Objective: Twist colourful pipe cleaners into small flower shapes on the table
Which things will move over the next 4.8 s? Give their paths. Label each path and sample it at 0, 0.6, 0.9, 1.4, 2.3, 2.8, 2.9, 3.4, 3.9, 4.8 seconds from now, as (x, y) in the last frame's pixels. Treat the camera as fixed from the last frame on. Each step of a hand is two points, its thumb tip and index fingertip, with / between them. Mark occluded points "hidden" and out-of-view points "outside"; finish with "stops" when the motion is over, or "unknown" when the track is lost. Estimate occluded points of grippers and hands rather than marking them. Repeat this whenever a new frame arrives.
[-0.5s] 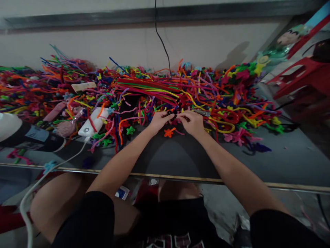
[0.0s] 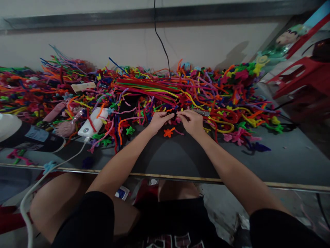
left hand: (175, 114)/(171, 121) (173, 114)/(172, 113) (175, 113)/(172, 115) (175, 114)/(172, 115) (175, 114)/(173, 116) (176, 115)/(174, 116) (176, 115)/(174, 116) (176, 115)/(174, 117) (176, 115)/(174, 117) (175, 115)/(173, 113)

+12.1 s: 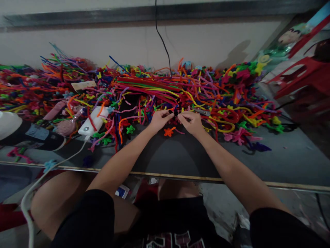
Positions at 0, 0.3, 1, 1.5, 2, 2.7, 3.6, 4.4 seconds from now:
right hand: (178, 116)/(179, 123) (177, 115)/(177, 121) (173, 120)/(175, 122) (179, 113)/(177, 120) (178, 114)/(177, 121) (175, 117)/(178, 124) (174, 118)/(174, 117) (177, 114)/(177, 116)

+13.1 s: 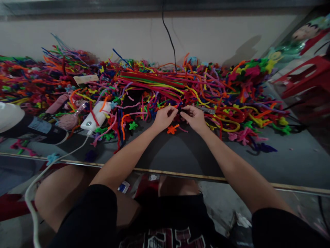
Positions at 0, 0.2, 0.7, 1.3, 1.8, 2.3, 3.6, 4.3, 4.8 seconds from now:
left hand: (178, 110)/(176, 114) (179, 111)/(179, 112) (180, 111)/(180, 113) (182, 116)/(179, 114) (180, 111)/(179, 114) (180, 114)/(179, 110) (182, 120)/(178, 114) (182, 117)/(182, 110) (180, 113)/(180, 110)
right hand: (179, 113)/(182, 110) (179, 113)/(182, 111) (180, 112)/(183, 112) (178, 116)/(183, 115) (177, 115)/(184, 117) (179, 114)/(180, 112) (178, 118)/(180, 117) (181, 112)/(179, 114) (179, 116)/(175, 114)

